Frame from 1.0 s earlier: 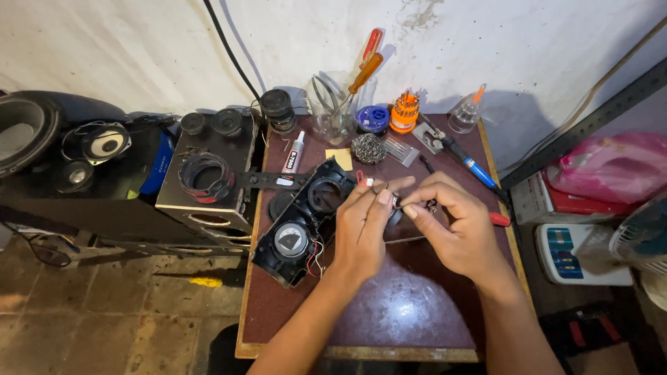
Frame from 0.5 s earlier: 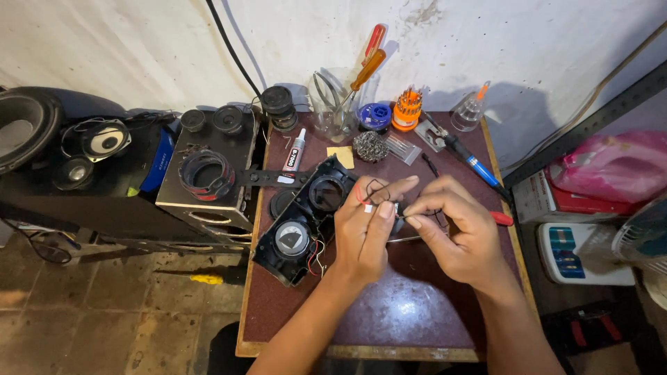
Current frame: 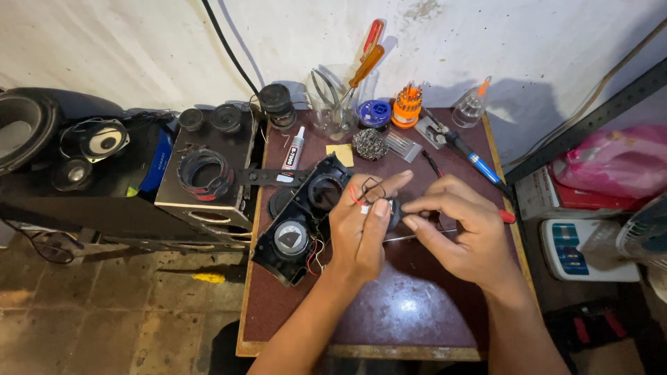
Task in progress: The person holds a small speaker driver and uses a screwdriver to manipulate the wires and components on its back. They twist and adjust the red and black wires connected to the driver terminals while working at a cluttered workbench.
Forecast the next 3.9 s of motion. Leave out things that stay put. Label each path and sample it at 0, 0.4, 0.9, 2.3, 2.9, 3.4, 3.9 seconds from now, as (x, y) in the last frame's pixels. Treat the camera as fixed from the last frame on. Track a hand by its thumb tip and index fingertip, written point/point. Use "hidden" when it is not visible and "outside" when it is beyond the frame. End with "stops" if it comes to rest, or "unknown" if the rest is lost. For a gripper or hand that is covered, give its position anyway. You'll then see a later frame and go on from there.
small speaker driver with wires: (392, 213) (394, 215) (402, 213) (398, 209) (401, 209) stops
left hand: (378, 202)/(407, 174) (386, 198)/(411, 178) (395, 183)/(406, 198) (405, 208)/(406, 201) (409, 205)/(411, 203) (412, 201)/(409, 200) (401, 195)/(401, 198)
right hand: (406, 216)/(404, 206) (412, 210)/(408, 208) (419, 192)/(412, 190) (409, 192)/(409, 186) (463, 155)/(472, 148) (475, 150)/(488, 142) (424, 198)/(423, 185)

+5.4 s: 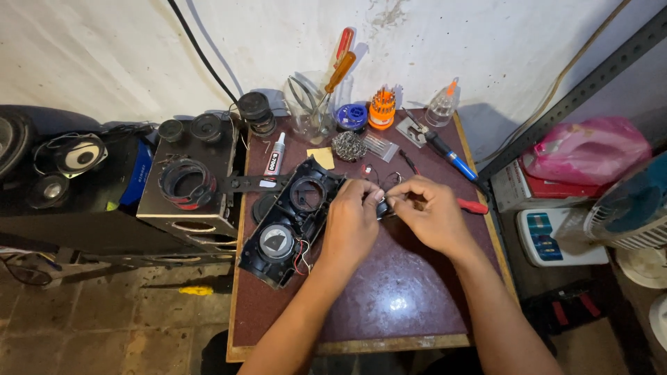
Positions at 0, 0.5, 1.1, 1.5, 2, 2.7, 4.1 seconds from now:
red-handled screwdriver: (468, 205) (468, 205) (468, 205) (468, 205) (468, 205) (424, 198) (448, 204)
right hand: (395, 204)/(390, 194) (392, 202)/(389, 196) (389, 198)/(388, 195) (386, 196)/(388, 198) (458, 184)/(457, 167) (418, 200)/(425, 192) (427, 156)/(425, 165)

